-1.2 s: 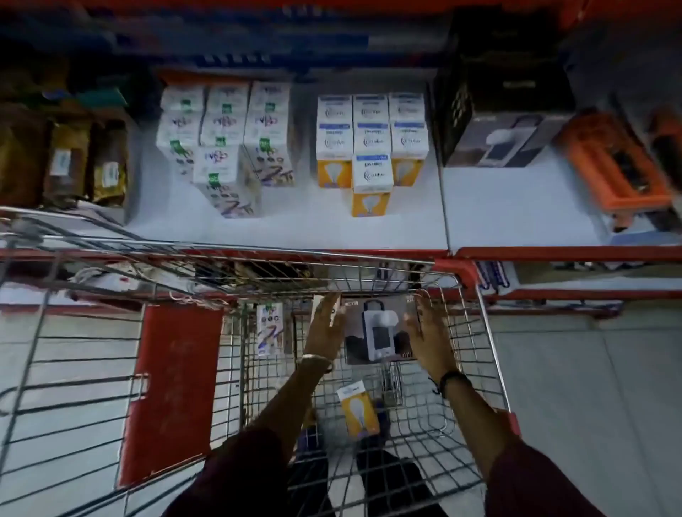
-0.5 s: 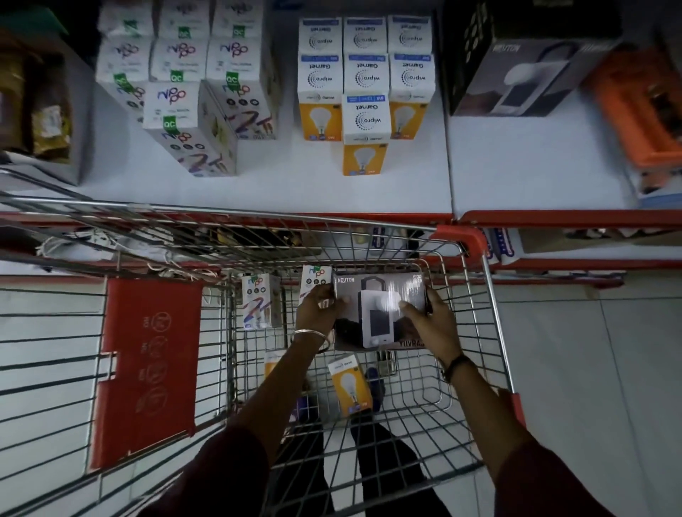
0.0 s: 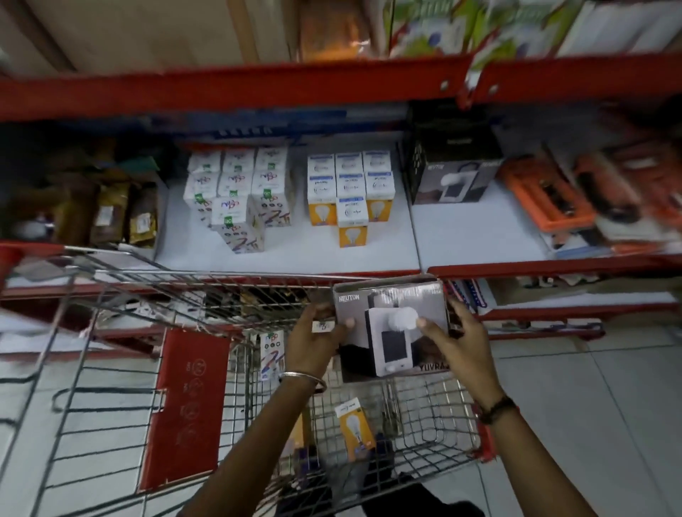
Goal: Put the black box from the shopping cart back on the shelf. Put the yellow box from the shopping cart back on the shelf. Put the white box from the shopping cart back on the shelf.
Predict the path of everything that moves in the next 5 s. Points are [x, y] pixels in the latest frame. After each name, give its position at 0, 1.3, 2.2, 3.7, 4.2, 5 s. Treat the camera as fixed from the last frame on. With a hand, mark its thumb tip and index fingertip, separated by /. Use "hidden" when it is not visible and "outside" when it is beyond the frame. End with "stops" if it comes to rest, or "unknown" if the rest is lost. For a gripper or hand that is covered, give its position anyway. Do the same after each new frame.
black Neuton box: [390, 327] [463, 217] [476, 218] stops
yellow and white bulb box: [298, 430] hidden [299, 415] [311, 224] [316, 231] [316, 231]
yellow and white bulb box: [355, 429] [355, 429] [346, 422] [388, 225] stops
left hand: [350, 321]/[340, 308] [425, 238]/[420, 225] [308, 409]/[293, 389] [329, 239]/[308, 223] [322, 240]/[299, 231] [284, 351]/[264, 332]
right hand: [420, 322]/[434, 294] [505, 228]/[529, 219] [335, 432]/[352, 396] [379, 240]/[395, 223] [370, 246]/[395, 229] [298, 342]/[339, 328]

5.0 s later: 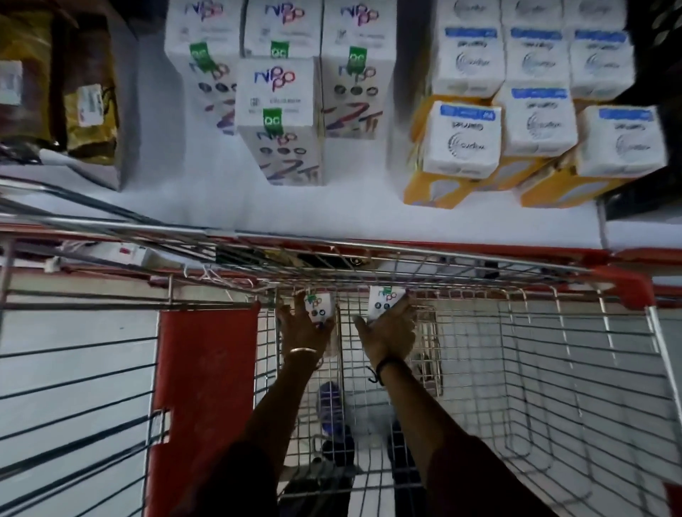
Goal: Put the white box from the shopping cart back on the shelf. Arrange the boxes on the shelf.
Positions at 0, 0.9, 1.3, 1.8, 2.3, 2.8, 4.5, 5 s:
yellow and white bulb box: [453, 155] [453, 155] [453, 155] [453, 155] [453, 155] [453, 155] [461, 146] [468, 127]
yellow and white bulb box: [599, 155] [599, 155] [599, 155] [599, 155] [599, 155] [599, 155] [615, 151] [596, 128]
white Nippo box: [318, 311] [316, 340] hidden [105, 90] [159, 116] [200, 122] [200, 108] [200, 108]
white Nippo box: [386, 304] [439, 346] [500, 188] [369, 107] [360, 128] [360, 133] [351, 123] [351, 123]
left hand: [332, 322]/[302, 292] [337, 361]/[299, 306] [103, 228]/outside [192, 146]/[114, 109] [235, 127]/[133, 81] [196, 114]/[193, 142] [479, 126]/[421, 145] [477, 105]/[432, 133]
right hand: [353, 313]/[410, 296] [422, 363]/[456, 313] [437, 248]/[571, 139] [327, 148]/[395, 113] [312, 136]/[413, 133] [360, 111]/[387, 155] [638, 133]/[570, 162] [601, 118]/[568, 143]

